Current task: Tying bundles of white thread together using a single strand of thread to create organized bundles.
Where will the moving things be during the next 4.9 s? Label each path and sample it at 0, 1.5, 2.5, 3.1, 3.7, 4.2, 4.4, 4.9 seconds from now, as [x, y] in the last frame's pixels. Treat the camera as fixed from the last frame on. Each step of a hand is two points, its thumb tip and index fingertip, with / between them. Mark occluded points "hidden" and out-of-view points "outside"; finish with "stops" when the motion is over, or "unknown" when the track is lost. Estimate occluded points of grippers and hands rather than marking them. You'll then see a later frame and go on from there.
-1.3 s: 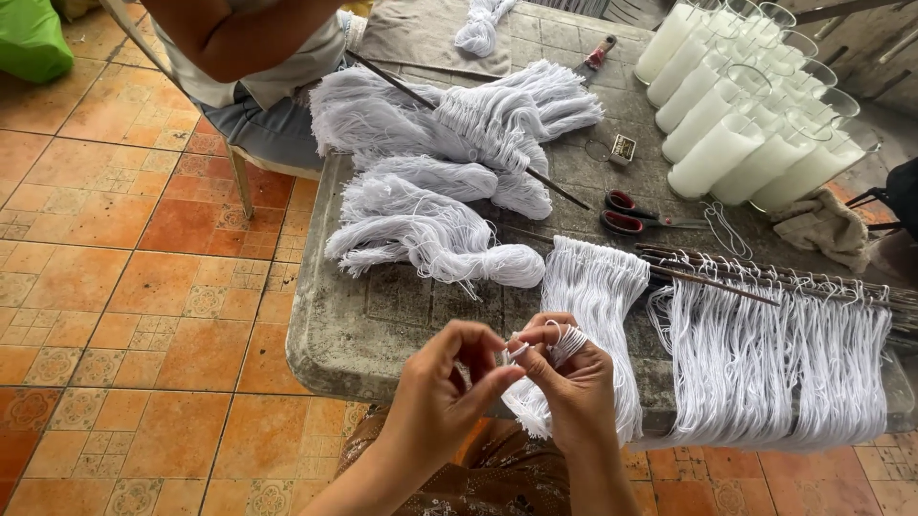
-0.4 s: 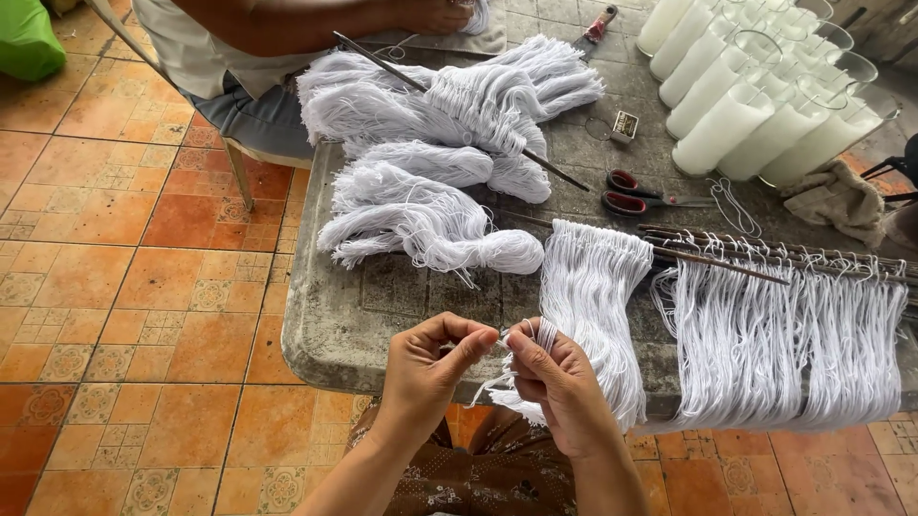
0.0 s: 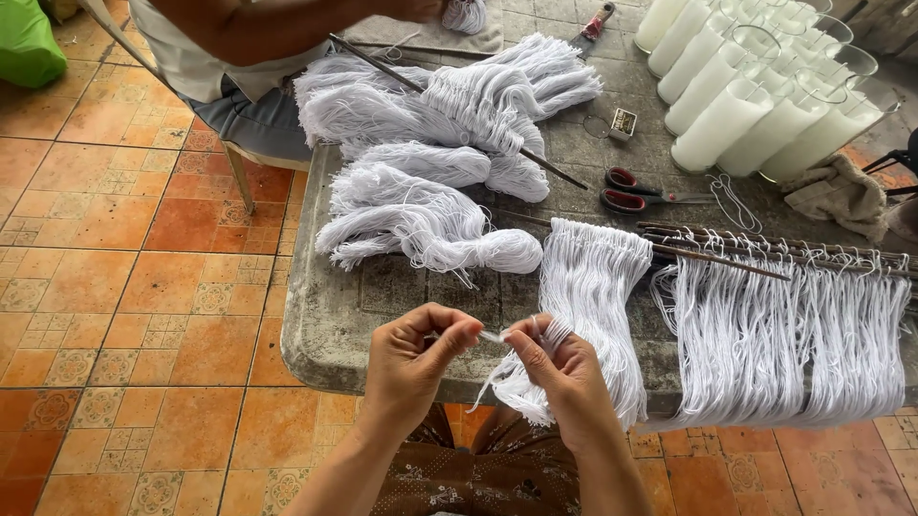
bunch of knotted white thread loops: [554, 335] [556, 336] [541, 328] [609, 249] [535, 247] [613, 424] [579, 292] [560, 300]
single white thread strand: hidden hidden hidden hidden [487, 239] [468, 377] [459, 442] [452, 308]
white thread bundle with rounded end: [426, 229] [426, 229] [426, 229] [426, 229] [411, 222] [419, 209] stops
left hand: [475, 333]/[475, 333] [490, 337]/[488, 332] [528, 360]/[503, 291] [476, 258]/[478, 237] [466, 241]/[470, 234] [471, 243]/[484, 228] [508, 315]/[533, 290] [359, 307]/[364, 300]
right hand: [513, 341]/[505, 348] [497, 331]/[496, 325] [558, 300]/[513, 292] [592, 250]/[571, 270] [494, 255]/[497, 265] [565, 419]/[562, 421] [539, 298]/[545, 315] [514, 310]/[526, 308]

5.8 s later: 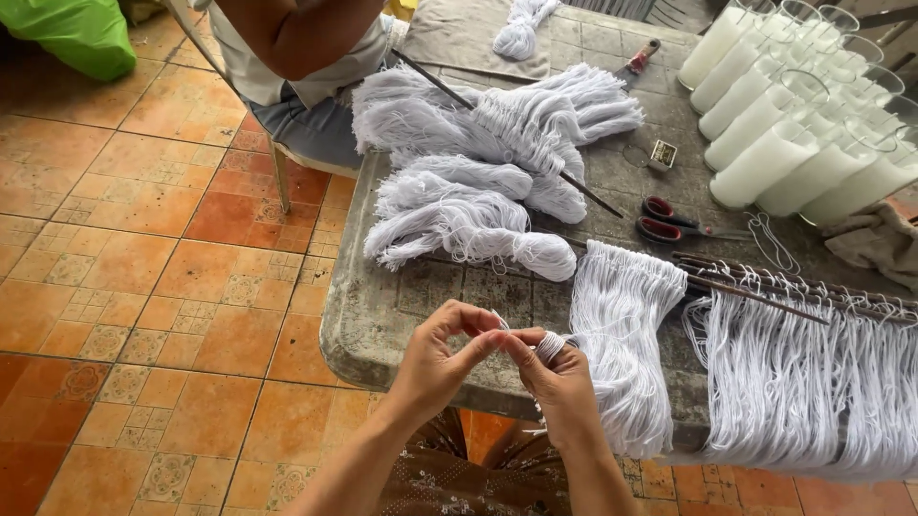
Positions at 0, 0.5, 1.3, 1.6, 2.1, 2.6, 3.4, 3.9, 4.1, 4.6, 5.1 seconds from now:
bunch of knotted white thread loops: [549, 347] [545, 355] [681, 346] [676, 344] [670, 346] [622, 334] [590, 359] [581, 334] [584, 379] [545, 316] [578, 354]
single white thread strand: [505, 327] [509, 334] [516, 332] [532, 331] [525, 314] [517, 317] [525, 358] [499, 352] [472, 399] [482, 333] [434, 363]
left hand: [501, 339]/[497, 329] [508, 332]/[505, 334] [439, 339]/[445, 334] [432, 335]/[442, 321] [422, 309]/[422, 315] [456, 306]/[453, 295] [518, 358]/[508, 345] [480, 310]/[466, 308] [502, 318]/[487, 317] [478, 364]/[458, 369] [504, 350]/[498, 351]
right hand: [508, 345]/[497, 343] [505, 351]/[494, 354] [641, 323]/[647, 325] [640, 324]/[647, 325] [626, 320]/[636, 322] [598, 335]/[611, 342] [531, 373]/[533, 361] [541, 354]/[537, 325] [615, 308]/[572, 326] [485, 328]/[483, 315] [521, 363]/[517, 355]

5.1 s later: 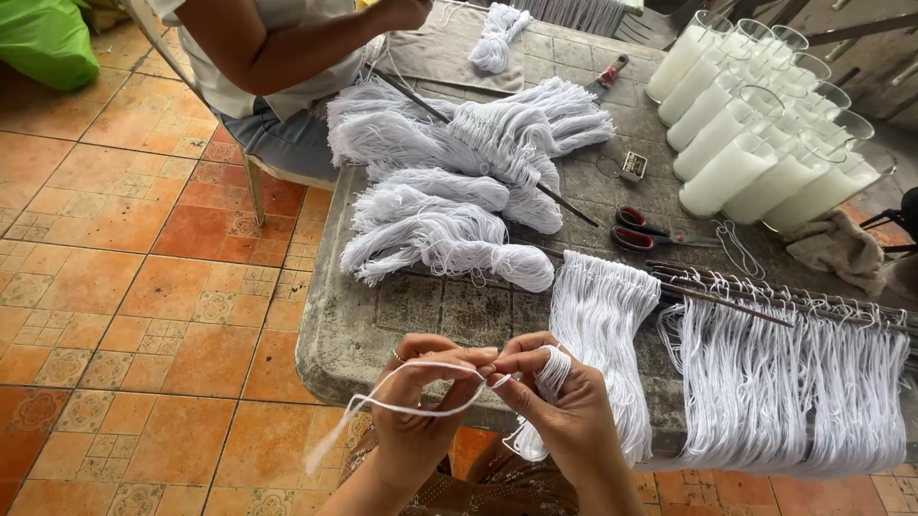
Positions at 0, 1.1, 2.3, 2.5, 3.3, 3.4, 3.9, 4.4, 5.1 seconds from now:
bunch of knotted white thread loops: [554, 371] [562, 356] [549, 363] [556, 363] [522, 369] [527, 368] [549, 345] [555, 278] [561, 283]
single white thread strand: [409, 387] [518, 359] [498, 356] [489, 348] [509, 354] hidden hidden hidden hidden
left hand: [480, 371]/[474, 373] [521, 363]/[508, 369] [477, 342]/[478, 346] [469, 338]/[468, 346] [502, 343]/[503, 328] [503, 352]/[515, 329] [526, 346]/[523, 326] [480, 272]/[491, 239] [488, 270]/[494, 244]
right hand: [497, 383]/[493, 374] [523, 368]/[524, 360] [514, 365]/[511, 367] [512, 361]/[505, 365] [509, 367]/[512, 375] [525, 356]/[516, 355] [576, 315]/[539, 291] [513, 289]/[522, 276] [525, 281]/[527, 282]

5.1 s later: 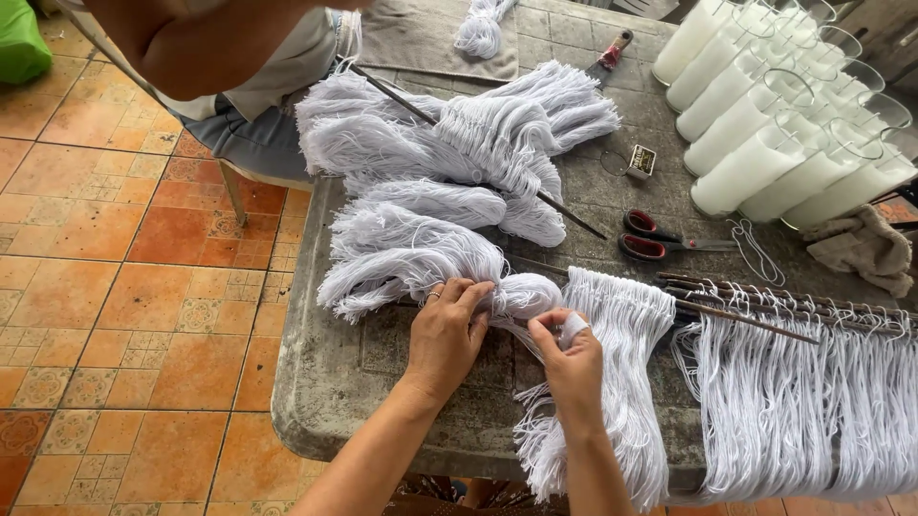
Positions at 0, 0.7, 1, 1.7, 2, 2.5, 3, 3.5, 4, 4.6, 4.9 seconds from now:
bunch of knotted white thread loops: [571, 330] [604, 374] outside [662, 399] [485, 394] [463, 383] [455, 403] [628, 430] [684, 408] [618, 407] [534, 428]
single white thread strand: [514, 328] [533, 348] [507, 367] [460, 402] [423, 406] [404, 407] [410, 421] [533, 444] [514, 398] [455, 399] [449, 481]
left hand: [486, 316]/[492, 287] [485, 316]/[492, 294] [480, 323]/[488, 305] [382, 417]/[384, 394] [392, 401]/[391, 394] [380, 414]/[366, 415] [394, 454]/[376, 454] [500, 497]/outside [384, 430]/[397, 407] [330, 405]/[333, 389] [431, 465]/[427, 462]
right hand: [529, 328]/[531, 328] [552, 388]/[559, 388] [584, 497]/[596, 498] [611, 415]/[628, 406] [442, 424]/[451, 406] [429, 402]/[443, 405] [408, 450]/[418, 417] [565, 418]/[572, 408] [648, 386]/[647, 381] [581, 404]/[584, 404] [475, 475]/[480, 403]

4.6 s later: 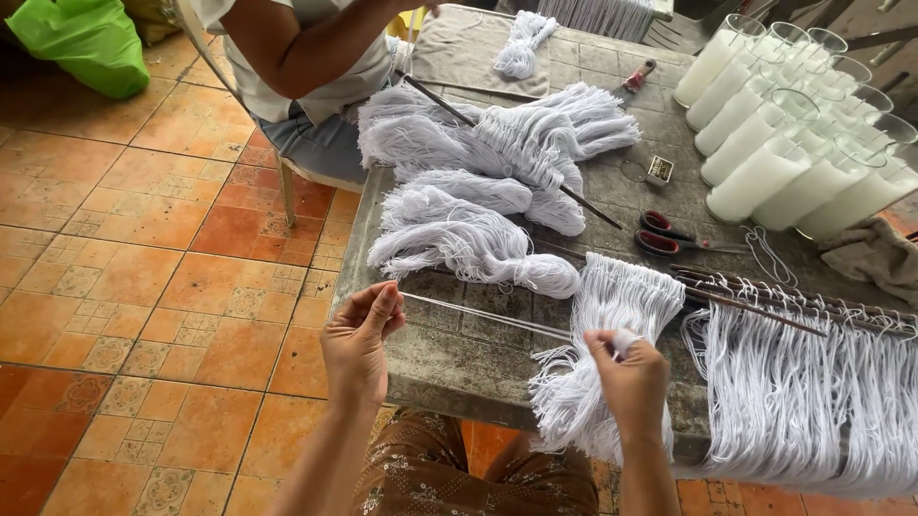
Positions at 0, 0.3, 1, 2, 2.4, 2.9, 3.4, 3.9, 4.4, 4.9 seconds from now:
bunch of knotted white thread loops: [624, 343] [549, 333] [572, 356] [622, 353] [614, 352] [611, 356] [602, 356] [570, 354] [590, 358] [594, 350]
single white thread strand: [485, 315] [480, 344] [440, 373] [557, 351] [551, 352] [555, 354] [548, 356] [519, 405] [533, 349] [530, 381]
left hand: [391, 295]/[392, 288] [468, 330]/[464, 329] [494, 351]/[505, 350] [557, 342]/[542, 349] [539, 345]/[543, 334] [557, 361]/[548, 351] [550, 355]/[547, 359] [525, 357]/[521, 350] [515, 337]/[489, 327] [529, 352]/[511, 336]
right hand: [592, 339]/[594, 342] [499, 363]/[505, 317] [516, 368]/[516, 376] [561, 354]/[579, 353] [570, 359]/[583, 353] [561, 361]/[575, 356] [557, 359]/[569, 352] [547, 355]/[545, 371] [551, 357]/[548, 362] [541, 366]/[552, 372]

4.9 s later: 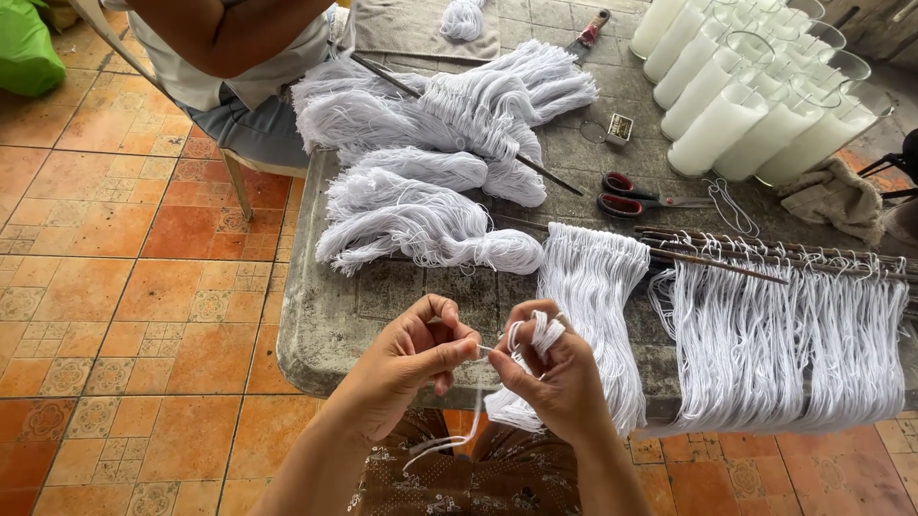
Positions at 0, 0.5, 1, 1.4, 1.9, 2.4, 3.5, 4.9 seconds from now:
bunch of knotted white thread loops: [546, 334] [531, 328] [493, 372] [508, 360] [523, 341] [526, 346] [537, 252] hidden
single white thread strand: [480, 376] [475, 343] [492, 356] hidden hidden hidden hidden hidden
white thread bundle with rounded end: [426, 229] [426, 229] [426, 229] [426, 229] [426, 229] [426, 229] [423, 215] [411, 214]
left hand: [474, 346]/[455, 329] [473, 347]/[454, 336] [480, 360]/[465, 347] [477, 343]/[477, 339] [485, 351]/[481, 356] [484, 337]/[473, 326] [474, 255]/[483, 240] [463, 255]/[478, 243]
right hand: [493, 357]/[505, 362] [485, 348]/[489, 334] [519, 356]/[515, 374] [534, 319]/[493, 305] [560, 312]/[503, 285] [569, 313]/[511, 288] [501, 253]/[511, 257] [560, 351]/[559, 372]

